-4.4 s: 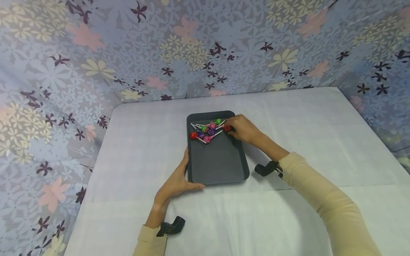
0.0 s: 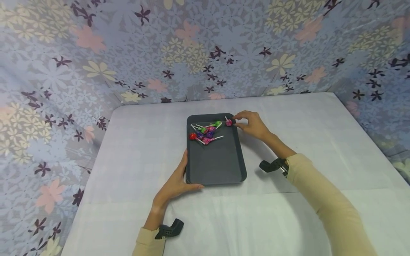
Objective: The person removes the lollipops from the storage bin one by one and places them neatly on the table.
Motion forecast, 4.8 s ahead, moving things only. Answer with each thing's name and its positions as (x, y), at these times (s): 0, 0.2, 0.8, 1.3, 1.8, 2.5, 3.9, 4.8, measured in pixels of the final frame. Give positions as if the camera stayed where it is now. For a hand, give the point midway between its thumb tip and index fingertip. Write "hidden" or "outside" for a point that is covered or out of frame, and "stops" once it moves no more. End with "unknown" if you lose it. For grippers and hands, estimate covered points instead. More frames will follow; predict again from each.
pink lollipop: (228, 122) (228, 122) (225, 124) (225, 124) (224, 123) (230, 121) (259, 138) (260, 140)
right hand: (239, 122) (233, 121) (228, 124) (229, 125) (228, 124) (233, 122) (262, 139) (262, 140)

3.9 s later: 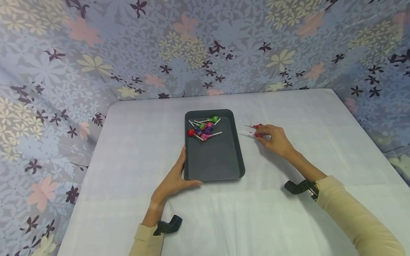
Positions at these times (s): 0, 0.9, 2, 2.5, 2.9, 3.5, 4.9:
pink lollipop: (206, 137) (206, 137) (206, 137) (206, 137) (206, 137) (206, 137) (207, 145)
right hand: (261, 136) (261, 137) (260, 140) (260, 140) (258, 135) (228, 130) (213, 143)

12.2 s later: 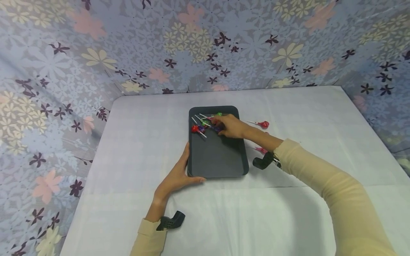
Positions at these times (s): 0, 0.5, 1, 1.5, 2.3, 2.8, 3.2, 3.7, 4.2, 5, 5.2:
purple lollipop: (217, 129) (218, 131) (218, 132) (229, 137) (266, 150) (270, 157) (268, 159) (267, 162) stops
right hand: (220, 129) (222, 131) (223, 132) (233, 138) (269, 153) (274, 159) (272, 160) (271, 164) (270, 166) stops

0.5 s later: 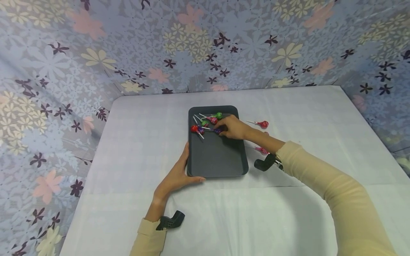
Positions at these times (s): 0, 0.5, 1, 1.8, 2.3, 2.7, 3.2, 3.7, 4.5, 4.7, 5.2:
purple lollipop: (217, 131) (218, 132) (228, 137) (265, 150) (269, 156) (267, 159) (267, 162) (266, 163) stops
right hand: (221, 131) (222, 132) (232, 138) (269, 153) (273, 158) (271, 160) (270, 163) (269, 165) stops

